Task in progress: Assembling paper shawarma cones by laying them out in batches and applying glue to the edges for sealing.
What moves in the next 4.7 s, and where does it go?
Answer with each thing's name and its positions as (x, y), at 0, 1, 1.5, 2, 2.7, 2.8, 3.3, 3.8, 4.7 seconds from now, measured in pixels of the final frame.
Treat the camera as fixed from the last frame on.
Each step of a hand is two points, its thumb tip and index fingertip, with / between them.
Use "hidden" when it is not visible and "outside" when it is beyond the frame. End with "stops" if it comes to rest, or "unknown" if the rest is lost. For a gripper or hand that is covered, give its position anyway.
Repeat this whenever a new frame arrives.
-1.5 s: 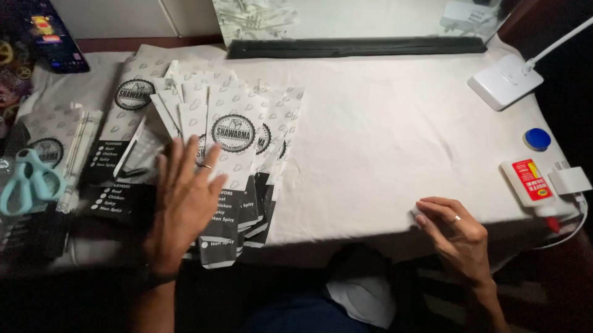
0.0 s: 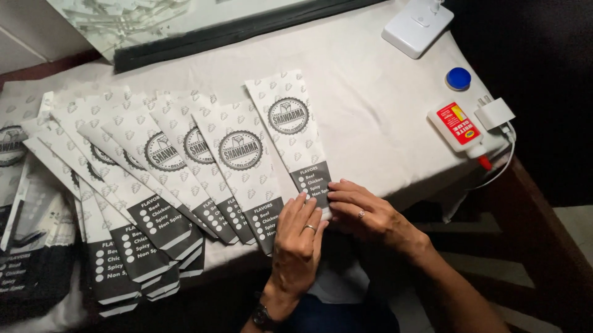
shawarma paper cone: (296, 139) (300, 143) (355, 122) (383, 113) (392, 108) (408, 101) (391, 108) stops
shawarma paper cone: (247, 173) (247, 173) (250, 168) (298, 141) stops
left hand: (325, 219)/(320, 209) (313, 214)/(318, 210) (273, 228)/(280, 213) (317, 208)/(315, 201) (316, 221)/(291, 194) (314, 221)/(291, 195) (307, 226)/(294, 202) (309, 226)/(293, 203) (305, 226)/(290, 205)
right hand: (333, 221)/(331, 206) (342, 201)/(337, 197) (382, 185)/(378, 171) (407, 168)/(405, 156) (413, 171)/(425, 135) (413, 170)/(431, 131) (411, 169)/(424, 134) (473, 124)/(481, 110) (415, 98)/(420, 73)

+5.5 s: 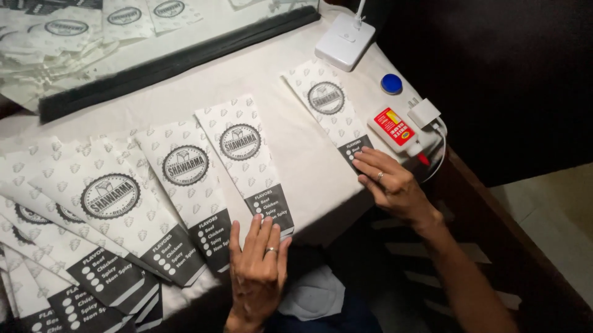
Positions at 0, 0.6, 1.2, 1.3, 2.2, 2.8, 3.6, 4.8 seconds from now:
shawarma paper cone: (250, 166) (250, 169) (252, 169) (251, 169) (259, 163) (304, 135) stops
left hand: (289, 238)/(280, 228) (285, 242)/(280, 232) (276, 232)/(275, 230) (274, 234)/(275, 228) (286, 230)/(291, 207) (332, 197)/(336, 180) (233, 228)/(228, 212) (228, 224)/(223, 210)
right hand: (358, 177)/(353, 162) (293, 245)/(288, 230) (291, 228)/(294, 226) (289, 228)/(294, 226) (374, 175)/(366, 162) (369, 176)/(363, 165) (366, 114)/(368, 93) (344, 69)/(342, 55)

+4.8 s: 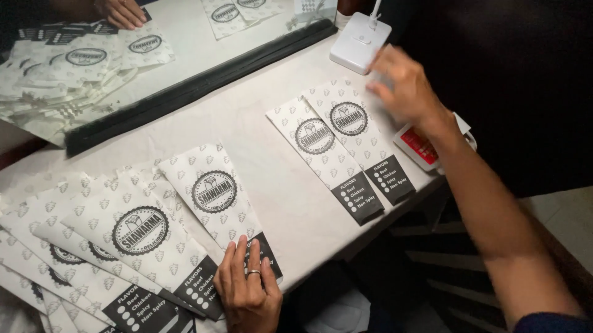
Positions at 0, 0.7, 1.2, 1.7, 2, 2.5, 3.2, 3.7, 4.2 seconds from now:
shawarma paper cone: (228, 214) (230, 214) (249, 208) (263, 204) (266, 204) (268, 203) (306, 177) stops
shawarma paper cone: (161, 252) (161, 252) (161, 252) (161, 252) (161, 252) (161, 252) (161, 252) (190, 236) (248, 215)
left hand: (261, 256)/(255, 242) (263, 256)/(258, 243) (288, 254)/(282, 236) (301, 282)/(294, 272) (301, 281)/(298, 272) (290, 273)/(290, 257) (335, 245)/(337, 224) (249, 305)/(242, 260) (290, 293)/(282, 281)
right hand: (369, 87)/(367, 73) (378, 179)/(367, 156) (360, 205)/(350, 185) (320, 278)/(305, 269) (321, 275)/(313, 270) (322, 259)/(315, 259) (370, 220)/(366, 205) (339, 235)/(331, 224) (301, 284)/(293, 273)

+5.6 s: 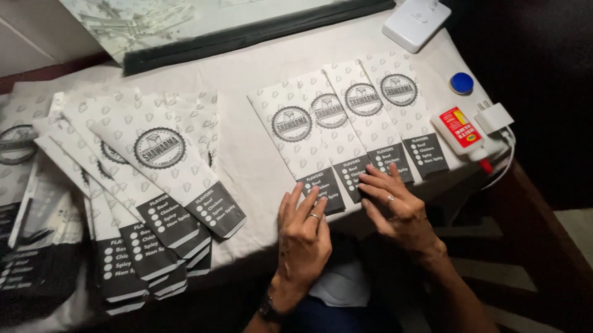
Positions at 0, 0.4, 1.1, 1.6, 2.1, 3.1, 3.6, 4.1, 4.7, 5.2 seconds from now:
shawarma paper cone: (177, 169) (181, 169) (255, 164) stops
stack of shawarma paper cones: (132, 199) (132, 199) (132, 199) (132, 199) (132, 199) (132, 199) (144, 194) (149, 191) (154, 184) (85, 184)
left hand: (319, 216)/(325, 199) (232, 229)/(234, 197) (281, 239)/(280, 229) (271, 231)/(276, 225) (183, 235)/(183, 207) (171, 239)/(170, 224) (148, 203)/(83, 219) (166, 198)/(124, 191) (176, 207)/(116, 184) (93, 212)/(35, 192)
right hand: (363, 200)/(358, 189) (346, 210)/(341, 195) (295, 235)/(294, 229) (300, 226)/(297, 228) (298, 232)/(289, 227) (270, 240)/(258, 233) (226, 247)/(204, 222) (214, 253)/(186, 222) (217, 250)/(189, 220) (211, 252)/(191, 224)

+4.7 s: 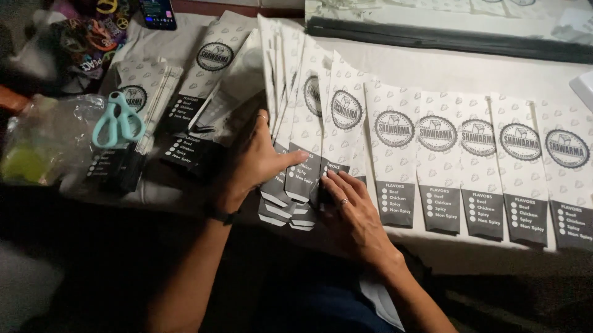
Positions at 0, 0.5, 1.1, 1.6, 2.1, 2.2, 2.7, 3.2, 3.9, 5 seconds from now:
shawarma paper cone: (341, 133) (339, 133) (334, 139) (328, 142) (336, 141) (335, 141) (329, 146) stops
shawarma paper cone: hidden (307, 153) (307, 153) (283, 141) stops
stack of shawarma paper cones: (295, 132) (254, 108) (215, 108) stops
left hand: (306, 159)/(266, 119) (249, 133)/(219, 98) (303, 179)/(304, 174) (282, 184)/(274, 169) (333, 195)/(333, 173) (335, 201)/(334, 180) (311, 198)/(322, 183) (353, 228)/(351, 213) (339, 215)/(348, 213) (316, 219)/(317, 213)
right hand: (326, 211)/(321, 175) (321, 211)/(322, 178) (326, 214)/(325, 187) (324, 217)/(316, 193) (361, 225)/(348, 204) (361, 225)/(346, 202) (354, 226)/(357, 200) (368, 229)/(363, 219) (372, 220)/(365, 219) (337, 226)/(329, 217)

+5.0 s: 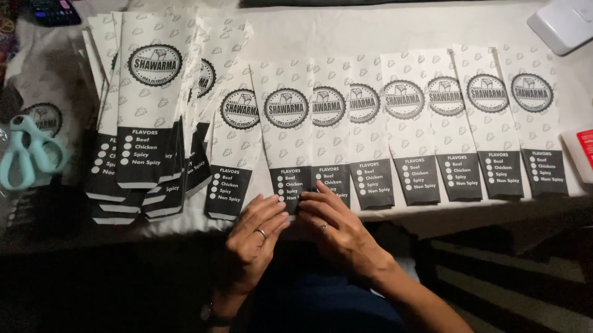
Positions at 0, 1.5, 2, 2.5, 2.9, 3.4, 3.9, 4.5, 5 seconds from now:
shawarma paper cone: (235, 136) (235, 136) (245, 137) (245, 138) (244, 139) (245, 139) (251, 136) stops
left hand: (289, 220)/(288, 214) (253, 205)/(260, 199) (270, 214)/(262, 196) (243, 221)/(243, 213) (240, 219)/(241, 213) (230, 209)/(236, 205) (296, 210)/(296, 209) (385, 198)/(385, 177) (393, 184)/(387, 177)
right hand: (311, 224)/(301, 216) (309, 211)/(299, 208) (314, 216)/(293, 203) (255, 227)/(254, 217) (261, 221)/(256, 217) (251, 215)/(254, 213) (402, 185)/(403, 177) (410, 199)/(418, 178) (583, 158)/outside

